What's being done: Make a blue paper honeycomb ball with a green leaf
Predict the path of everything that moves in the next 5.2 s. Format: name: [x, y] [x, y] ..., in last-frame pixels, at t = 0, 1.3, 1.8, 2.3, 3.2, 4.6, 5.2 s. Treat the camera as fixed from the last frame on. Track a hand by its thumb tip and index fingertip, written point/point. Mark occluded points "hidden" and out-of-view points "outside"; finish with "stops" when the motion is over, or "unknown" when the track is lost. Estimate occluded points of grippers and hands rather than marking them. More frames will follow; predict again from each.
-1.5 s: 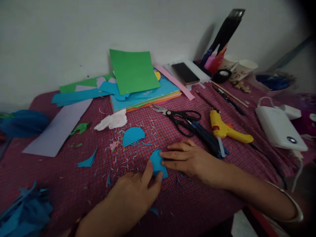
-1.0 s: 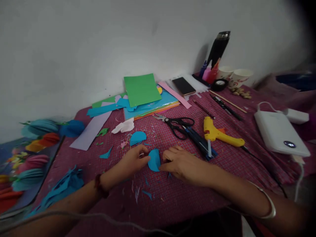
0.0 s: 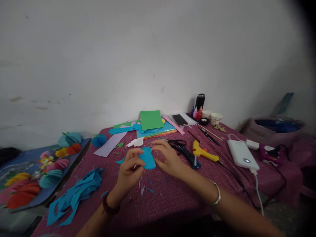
folded blue paper semicircle stack: [147, 158] [146, 163] [146, 163] [144, 168] [138, 173] [151, 174] [149, 178]
small green paper piece: [118, 153] [118, 153] [118, 153] [118, 153] [124, 148] [156, 165] [153, 166]
left hand: [143, 165]/[145, 168] [149, 165]/[145, 173] [148, 165]/[143, 168] [146, 168]/[146, 166] [141, 171]/[141, 169] [155, 165]/[156, 173] [156, 170]/[156, 174]
right hand: [154, 157]/[150, 152] [148, 153]/[153, 159] [143, 161]/[147, 162] [134, 146]/[140, 149] [123, 146]/[121, 147] [155, 163]/[153, 161] [151, 166]/[152, 166]

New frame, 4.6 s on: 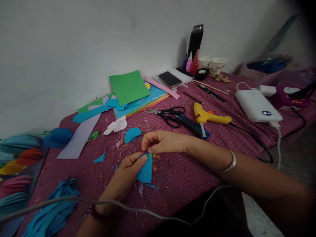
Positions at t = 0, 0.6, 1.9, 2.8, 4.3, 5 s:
folded blue paper semicircle stack: [146, 170] [145, 176] [139, 168] [131, 163] [135, 163] [127, 160]
small green paper piece: [150, 156] [146, 159] [147, 161] [150, 146] hidden [149, 153]
left hand: [149, 155]/[154, 164] [152, 164]/[153, 168] [148, 168]/[143, 163] [135, 157]/[131, 154] [139, 161]/[135, 174] [127, 156]/[119, 163]
right hand: [148, 154]/[145, 152] [143, 164]/[145, 160] [143, 161]/[144, 151] [150, 149]/[148, 147] [137, 161]/[138, 163] [161, 129]/[153, 122]

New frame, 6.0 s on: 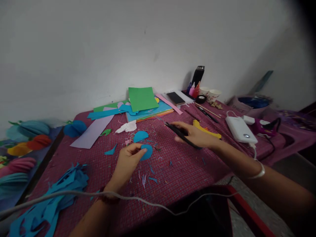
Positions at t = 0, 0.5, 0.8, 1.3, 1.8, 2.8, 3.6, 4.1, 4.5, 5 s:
folded blue paper semicircle stack: [146, 152] [151, 157] [153, 160] [154, 161] [155, 163] [158, 167] [153, 162] [147, 154] [150, 155] [153, 152]
black-handled scissors: [182, 135] [179, 160] [178, 161] [183, 163] [184, 163] [180, 164] [190, 157] [167, 131] stops
left hand: [148, 149]/[146, 149] [150, 151]/[151, 156] [152, 156]/[154, 159] [153, 158]/[153, 162] [154, 158]/[154, 161] [161, 161]/[161, 161] [155, 154]/[153, 158] [148, 149]/[141, 153] [148, 150]/[150, 149] [147, 153]/[146, 151]
right hand: [174, 139]/[168, 124] [182, 176]/[169, 153] [182, 175]/[169, 155] [187, 177]/[171, 156] [188, 170]/[173, 157] [188, 172]/[171, 159] [184, 164]/[175, 151] [168, 136]/[164, 128] [158, 152]/[151, 141] [153, 152]/[156, 157]

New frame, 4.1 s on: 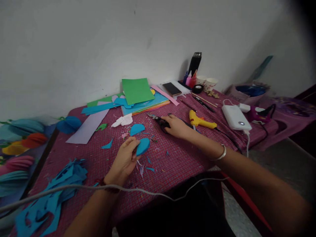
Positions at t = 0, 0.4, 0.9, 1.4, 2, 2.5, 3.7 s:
folded blue paper semicircle stack: [143, 146] [146, 147] [148, 144] [147, 140] [132, 141] [129, 138] hidden
left hand: [143, 141]/[137, 145] [144, 142]/[146, 141] [142, 144]/[142, 143] [136, 140]/[136, 145] [141, 142]/[143, 142] [121, 129]/[135, 143] unknown
right hand: [165, 127]/[160, 120] [154, 144]/[147, 133] [148, 143]/[151, 148] [148, 141]/[146, 144] [167, 128]/[168, 138] [167, 137]/[173, 144] [154, 140]/[155, 142]

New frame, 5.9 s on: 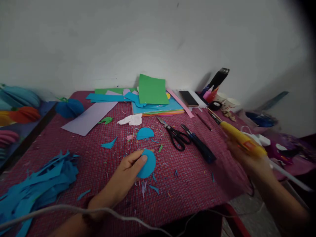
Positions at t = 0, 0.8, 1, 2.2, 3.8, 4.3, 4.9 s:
folded blue paper semicircle stack: [147, 164] [146, 169] [146, 169] [145, 169] [142, 169] [140, 166] [143, 167]
yellow hot glue gun: [242, 139] [181, 169] [181, 169] [179, 168] [204, 135] [203, 132] [197, 137]
left hand: [148, 156]/[150, 162] [149, 163]/[146, 173] [149, 163]/[146, 173] [148, 163]/[150, 169] [148, 162]/[146, 165] [148, 160]/[143, 161] [149, 161]/[145, 165]
right hand: [223, 149]/[222, 141] [171, 180]/[169, 167] [171, 180]/[169, 167] [168, 176]/[172, 174] [204, 140]/[202, 137] [207, 140]/[204, 135] [193, 143]/[189, 138]

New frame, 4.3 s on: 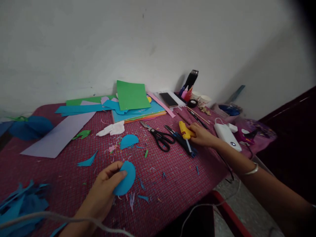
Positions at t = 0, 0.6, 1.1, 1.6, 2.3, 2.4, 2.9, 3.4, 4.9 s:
folded blue paper semicircle stack: [125, 178] [129, 178] [132, 177] [132, 179] [135, 181] [135, 181] [136, 181] [136, 182] [132, 168]
small green paper piece: [147, 154] [147, 154] [146, 153] [138, 163] [145, 156] [145, 156] [144, 157] [144, 159] [141, 154]
yellow hot glue gun: [186, 130] [180, 136] [184, 138] stops
left hand: [133, 170]/[128, 172] [135, 170]/[132, 175] [134, 172]/[134, 176] [135, 174]/[139, 173] [138, 177]/[140, 179] [138, 178]/[140, 179] [138, 177]/[140, 181] [139, 178]/[139, 183] [130, 168]/[131, 173]
right hand: [191, 137]/[187, 132] [178, 142]/[173, 138] [150, 153]/[149, 156] [139, 162]/[141, 161] [141, 165]/[140, 165] [141, 166]/[141, 165] [140, 167]/[140, 166] [140, 168]/[138, 166] [130, 176]/[127, 164]

